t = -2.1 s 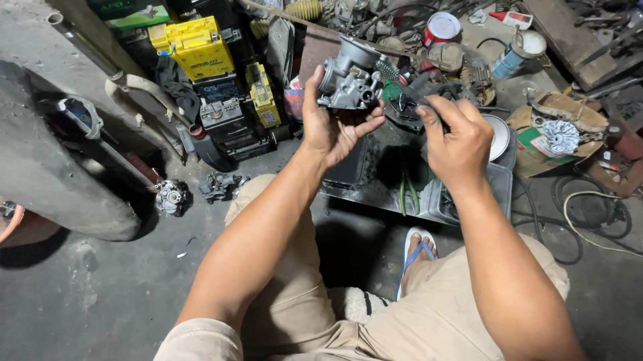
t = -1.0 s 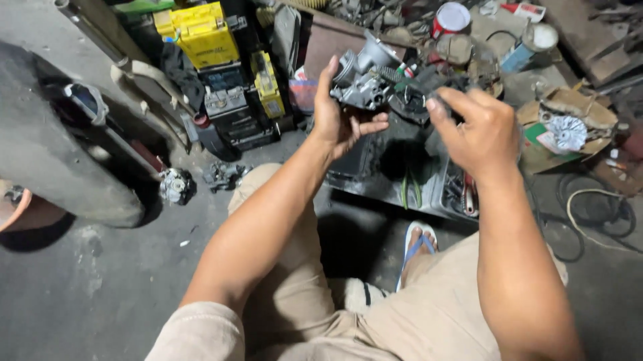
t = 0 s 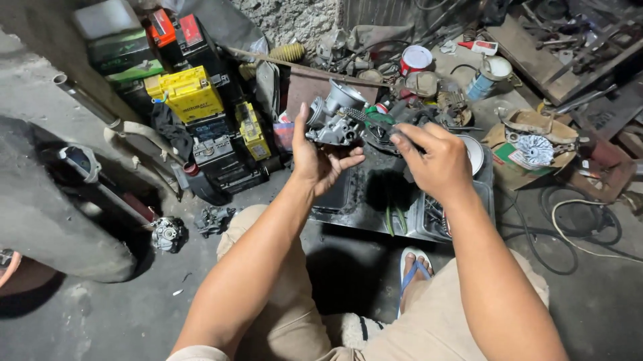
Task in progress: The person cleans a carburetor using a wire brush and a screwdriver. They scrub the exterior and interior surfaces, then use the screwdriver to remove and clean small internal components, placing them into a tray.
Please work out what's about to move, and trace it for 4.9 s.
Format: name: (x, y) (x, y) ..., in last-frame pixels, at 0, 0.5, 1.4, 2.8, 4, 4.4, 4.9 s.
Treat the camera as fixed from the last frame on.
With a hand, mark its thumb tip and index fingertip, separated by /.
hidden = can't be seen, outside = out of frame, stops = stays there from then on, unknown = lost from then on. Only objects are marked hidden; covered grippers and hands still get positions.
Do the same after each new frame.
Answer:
left hand: (299, 101)/(351, 121) (306, 101)/(361, 123) (300, 90)/(355, 111) (292, 102)/(347, 117) (296, 105)/(351, 122) (302, 106)/(344, 117) (316, 119)/(335, 128)

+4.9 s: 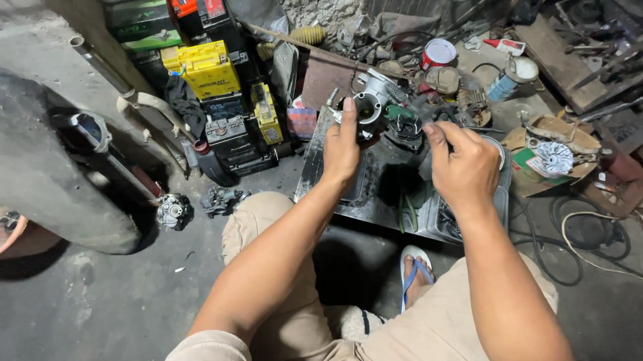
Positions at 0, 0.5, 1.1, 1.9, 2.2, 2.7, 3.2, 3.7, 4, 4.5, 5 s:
silver carburetor body: (370, 102) (373, 104) (368, 97) (372, 101) (377, 100) (374, 103) (368, 114) (373, 122) (365, 112) (372, 115) (375, 116)
green-handled wire brush: (424, 118) (418, 124) (424, 119) (419, 120) (423, 124) (445, 114) (444, 126) (429, 124) (427, 113) (426, 124) (448, 130)
left hand: (343, 109)/(359, 121) (361, 111)/(356, 115) (360, 109)/(341, 106) (389, 116)/(343, 90) (395, 126)/(349, 90) (385, 124)/(353, 87) (328, 101)/(371, 99) (334, 110)/(362, 102) (329, 87)/(366, 94) (340, 85)/(373, 100) (358, 107)/(369, 106)
right hand: (431, 126)/(431, 130) (421, 132)/(425, 130) (429, 126)/(427, 127) (425, 131)/(429, 131) (426, 135)/(429, 134) (455, 127)/(448, 133) (450, 136)/(449, 144) (436, 131)/(441, 143) (437, 124)/(441, 134) (432, 133)/(448, 136) (461, 144)/(473, 137)

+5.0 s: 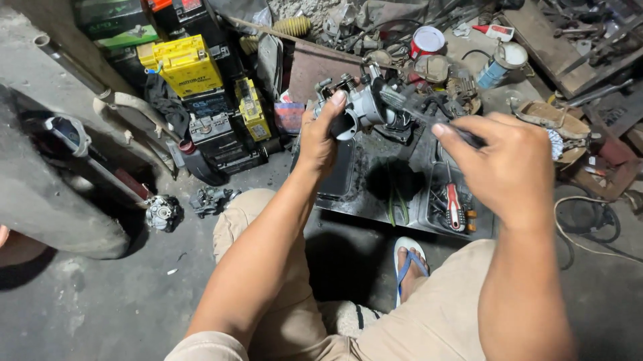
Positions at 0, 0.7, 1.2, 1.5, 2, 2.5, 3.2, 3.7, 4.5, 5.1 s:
silver carburetor body: (356, 107) (353, 108) (348, 97) (343, 96) (342, 94) (348, 101) (344, 103) (341, 105) (351, 108) (349, 107)
green-handled wire brush: (430, 118) (431, 104) (426, 105) (411, 119) (406, 121) (391, 132) (385, 136) (397, 127) (405, 130) (386, 141)
left hand: (337, 99)/(349, 97) (320, 73)/(358, 91) (312, 76)/(346, 83) (301, 75)/(342, 88) (304, 83)/(341, 90) (316, 89)/(341, 100) (326, 88)/(346, 103) (318, 88)/(341, 104) (333, 97)/(353, 101) (333, 94)/(337, 111)
right hand: (443, 132)/(455, 124) (437, 120)/(436, 119) (442, 123)/(443, 115) (425, 128)/(426, 123) (420, 132)/(422, 126) (409, 139)/(410, 135) (405, 145)/(407, 140) (415, 139)/(421, 136) (427, 140)/(438, 136) (405, 147)/(410, 147)

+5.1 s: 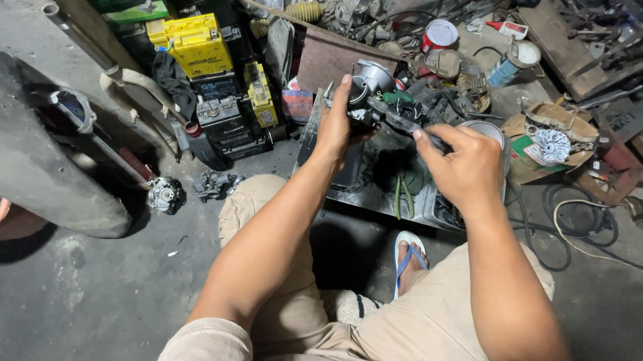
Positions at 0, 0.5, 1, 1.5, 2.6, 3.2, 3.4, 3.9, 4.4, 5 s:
silver carburetor body: (365, 93) (356, 91) (378, 91) (386, 99) (388, 98) (441, 121) (451, 122) (460, 122) (455, 118) (454, 114)
green-handled wire brush: (410, 126) (427, 110) (393, 161) (386, 177) (385, 181) (404, 178) stops
left hand: (351, 78)/(351, 97) (337, 74)/(345, 90) (375, 93)/(347, 106) (393, 104)/(370, 112) (388, 97)/(369, 113) (452, 118)/(430, 133) (459, 113)/(440, 133) (450, 98)/(464, 130) (442, 92)/(460, 127) (443, 88)/(459, 126)
right hand: (421, 137)/(426, 138) (437, 130)/(434, 125) (389, 162)/(399, 157) (387, 179)/(387, 175) (386, 178)/(384, 178) (459, 171)/(460, 171) (487, 179)/(485, 180) (468, 199)/(474, 192) (476, 198)/(469, 193) (453, 176)/(458, 169)

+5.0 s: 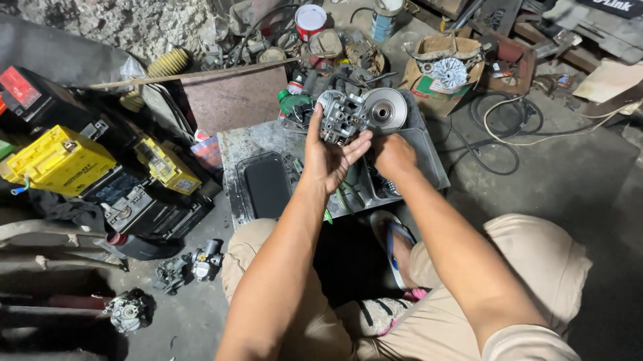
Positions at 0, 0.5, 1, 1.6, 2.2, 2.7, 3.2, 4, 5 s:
silver carburetor body: (342, 115) (342, 115) (337, 115) (332, 107) (317, 106) (318, 111) (319, 105) (323, 105) (346, 105)
small brass carburetor jet: hidden hidden hidden hidden (342, 116) (343, 115) (347, 104) (352, 107) hidden
left hand: (315, 101)/(354, 119) (312, 100)/(354, 116) (309, 102)/(350, 117) (303, 99)/(343, 110) (297, 96)/(325, 102) (300, 99)/(315, 113) (308, 100)/(305, 113) (312, 100)/(303, 114) (339, 94)/(329, 110)
right hand: (380, 159)/(381, 149) (372, 149)/(383, 147) (369, 154)/(372, 151) (384, 120)/(386, 108) (346, 114)/(343, 110) (345, 114)/(345, 108) (352, 107)/(367, 125) (363, 107)/(365, 137) (383, 110)/(395, 133)

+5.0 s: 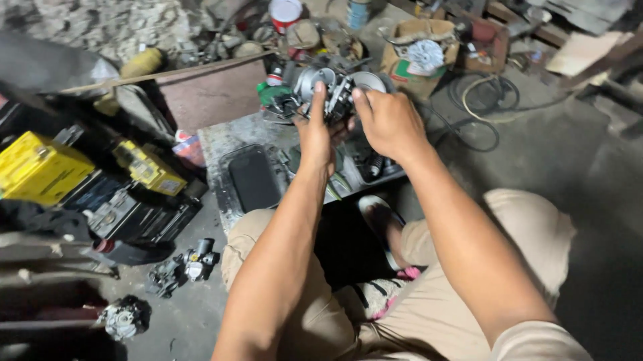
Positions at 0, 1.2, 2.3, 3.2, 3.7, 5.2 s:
silver carburetor body: (325, 93) (353, 94) (330, 90) (318, 86) (296, 93) (289, 88)
orange carburetor float: hidden hidden (373, 110) (357, 118) (334, 125) (324, 128)
left hand: (317, 82)/(309, 101) (336, 87)/(359, 89) (309, 90)/(337, 89) (293, 90)/(325, 80) (278, 95)/(306, 88) (273, 91)/(296, 89)
right hand: (361, 95)/(375, 118) (401, 158)/(400, 153) (383, 116)/(383, 113) (364, 117)/(359, 134) (341, 113)/(339, 132) (386, 119)/(397, 119)

